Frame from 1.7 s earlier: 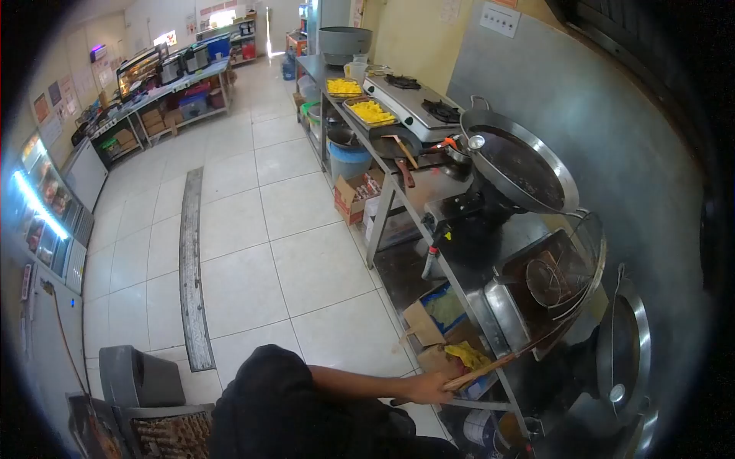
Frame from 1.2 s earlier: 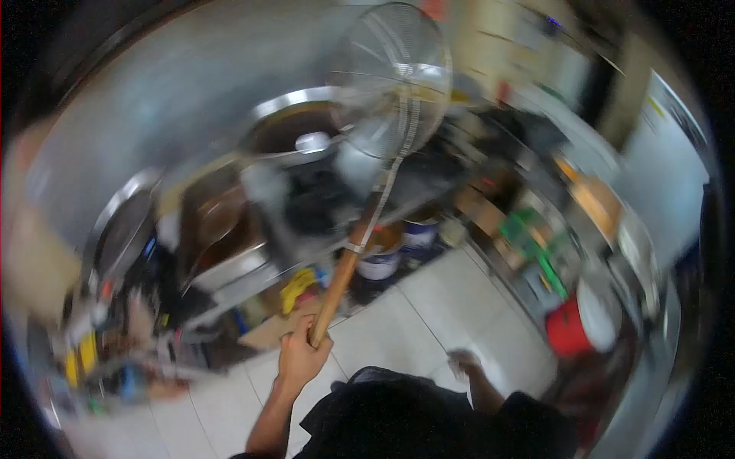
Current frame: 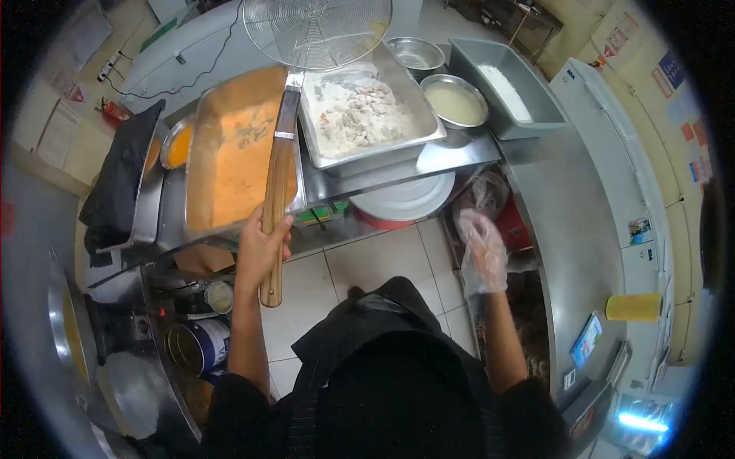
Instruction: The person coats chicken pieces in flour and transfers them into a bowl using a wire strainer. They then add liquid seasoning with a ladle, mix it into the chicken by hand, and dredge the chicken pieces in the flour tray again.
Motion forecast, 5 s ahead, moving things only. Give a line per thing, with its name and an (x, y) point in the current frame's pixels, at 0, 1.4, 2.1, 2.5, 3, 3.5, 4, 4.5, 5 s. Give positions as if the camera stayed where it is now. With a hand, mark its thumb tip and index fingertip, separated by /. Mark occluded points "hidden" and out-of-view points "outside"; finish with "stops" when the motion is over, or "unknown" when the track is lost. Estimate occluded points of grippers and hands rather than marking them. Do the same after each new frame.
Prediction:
wire strainer with wooden handle: (294, 83) (298, 66) (297, 61) (287, 33) (285, 17) (289, 36) (285, 45) (281, 43) (276, 43)
flour-coated chicken pieces: (367, 111) (351, 95) (353, 114) (329, 63) (319, 30) (321, 44) (318, 48) (314, 50) (307, 49)
left hand: (290, 220)/(286, 215) (272, 118)/(268, 124) (219, 94)/(236, 98) (226, 44)/(229, 54) (210, 13)/(214, 24) (225, 39)/(227, 52) (219, 57)/(223, 68) stops
right hand: (466, 225)/(466, 217) (323, 124)/(328, 113) (350, 128)/(344, 139) (342, 62)/(342, 67) (348, 100)/(358, 96) (328, 149)/(330, 147) (331, 70)/(329, 83) (343, 133)/(349, 119) (367, 131)/(361, 139)

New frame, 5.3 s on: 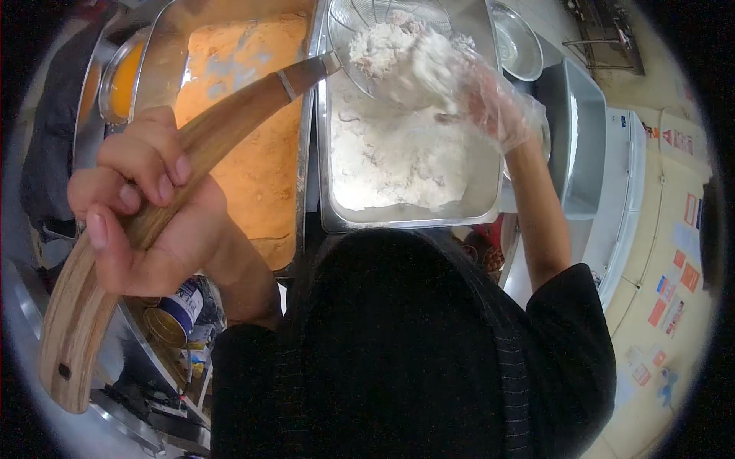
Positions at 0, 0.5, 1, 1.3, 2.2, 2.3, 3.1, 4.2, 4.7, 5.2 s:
wire strainer with wooden handle: (322, 65) (331, 44) (353, 46) (352, 56) (341, 66) (342, 65) (328, 72) (345, 71) stops
flour-coated chicken pieces: (400, 54) (405, 29) (426, 36) (427, 45) (410, 55) (413, 53) (388, 63) (416, 63) (418, 61) (413, 65)
left hand: (94, 228)/(131, 204) (92, 224)/(132, 204) (97, 222)/(135, 201) (106, 235)/(143, 210) (115, 244)/(149, 216) (114, 245)/(149, 218) (124, 253)/(153, 224) (131, 248)/(155, 228) (139, 256)/(165, 232) (136, 253)/(164, 229)
right hand: (476, 75)/(445, 74) (351, 129)/(357, 110) (349, 194)/(348, 168) (392, 127)/(377, 132) (338, 175)/(345, 145) (348, 189)/(350, 168) (394, 140)/(412, 132) (424, 153)/(422, 149) (344, 194)/(347, 165) (391, 137)/(387, 147)

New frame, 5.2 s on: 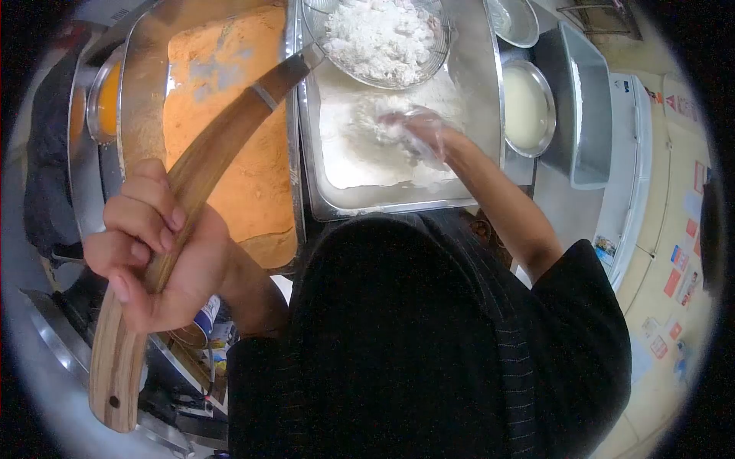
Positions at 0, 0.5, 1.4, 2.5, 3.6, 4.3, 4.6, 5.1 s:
wire strainer with wooden handle: (305, 60) (307, 62) (473, 83) (512, 209) (456, 138) (509, 120) (463, 154) (440, 151)
flour-coated chicken pieces: (380, 39) (382, 44) (457, 57) (445, 72) (447, 56) (420, 39) (429, 61) (411, 61)
right hand: (384, 119)/(382, 128) (385, 168)/(391, 145) (374, 91)/(372, 49) (403, 17)/(393, 11) (392, 20)/outside (347, 64)/(355, 51) (382, 14)/(374, 15) (365, 19)/outside

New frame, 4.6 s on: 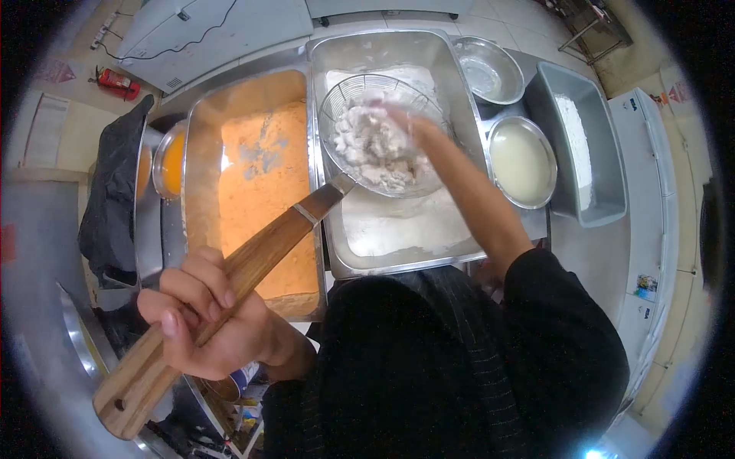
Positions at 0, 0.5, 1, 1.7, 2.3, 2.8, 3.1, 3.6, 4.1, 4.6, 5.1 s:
wire strainer with wooden handle: (335, 189) (327, 191) (337, 188) (332, 174) (331, 175) (328, 159) (337, 157) (354, 157) (341, 147) (338, 151) (329, 144)
flour-coated chicken pieces: (377, 143) (377, 145) (380, 144) (378, 120) (386, 143) (386, 107) (400, 109) (420, 117) (402, 108) (379, 133) (393, 107)
left hand: (163, 321)/(189, 321) (169, 319)/(191, 318) (168, 313)/(191, 315) (187, 331)/(206, 327) (126, 330)/(155, 329) (136, 311)/(165, 317) (129, 294)/(158, 303) (125, 275)/(157, 286) (108, 297)/(135, 297) (148, 280)/(175, 281) (136, 260)/(163, 265)
right hand: (370, 108)/(369, 108) (366, 111)/(385, 88) (360, 116)/(371, 118) (373, 127)/(370, 102) (381, 110)/(379, 107) (399, 78)/(402, 74) (401, 67)/(403, 64) (482, 78)/(484, 73) (452, 79)/(454, 71) (363, 156)/(367, 146) (384, 98)/(374, 99)

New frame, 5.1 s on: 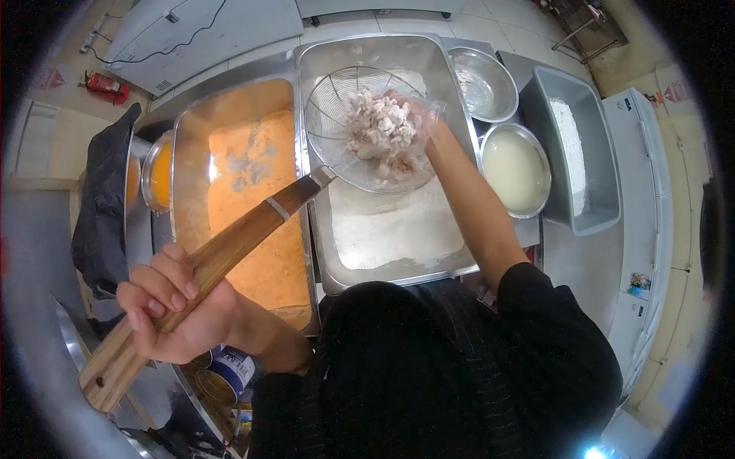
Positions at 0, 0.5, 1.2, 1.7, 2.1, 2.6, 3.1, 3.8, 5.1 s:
wire strainer with wooden handle: (315, 181) (328, 161) (334, 150) (310, 165) (306, 165) (326, 158) (344, 160) (327, 163) (298, 152)
flour-coated chicken pieces: (384, 130) (383, 137) (381, 139) (382, 134) (377, 134) (370, 149) (377, 123) (384, 149) (481, 88)
left hand: (130, 317)/(157, 315) (134, 307)/(158, 308) (140, 305)/(162, 306) (144, 309)/(170, 309) (153, 309)/(172, 308) (158, 304)/(181, 307) (157, 310)/(179, 312) (162, 311)/(183, 313) (174, 296)/(191, 293)
right hand: (374, 110)/(364, 111) (466, 34)/(449, 32) (490, 57)/(494, 56) (346, 125)/(359, 105) (351, 144)/(349, 116) (353, 163)/(342, 141) (395, 75)/(387, 69) (474, 80)/(486, 66) (371, 119)/(384, 103)

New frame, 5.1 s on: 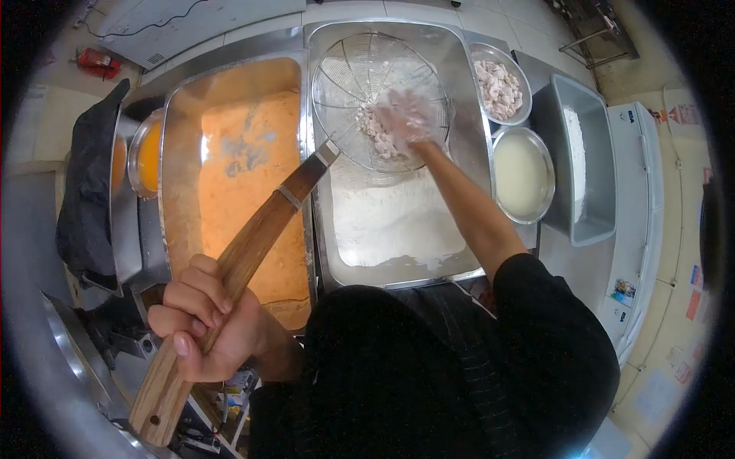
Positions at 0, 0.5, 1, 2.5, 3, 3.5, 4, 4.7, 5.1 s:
wire strainer with wooden handle: (322, 158) (318, 161) (321, 150) (375, 164) (341, 169) (326, 176) (320, 186) stops
round steel bowl: (498, 85) (498, 85) (498, 85) (498, 85) (498, 85) (498, 85) (498, 85) (492, 75) (544, 61)
flour-coated chicken pieces: (497, 88) (497, 88) (497, 88) (497, 88) (497, 88) (497, 88) (497, 88) (490, 79) (542, 68)
left hand: (181, 342)/(198, 330) (176, 340)/(193, 330) (141, 334)/(161, 312) outside/(218, 448) (158, 290)/(205, 309) (189, 296)/(214, 296) (251, 298)/(235, 272) (327, 355)/(331, 348) (332, 337)/(333, 337)
right hand: (382, 109)/(397, 93) (370, 162)/(365, 140) (438, 75)/(423, 70) (542, 93)/(541, 82) (460, 119)/(460, 111) (403, 149)/(408, 140) (477, 94)/(474, 81) (524, 90)/(520, 90) (577, 97)/(571, 91)

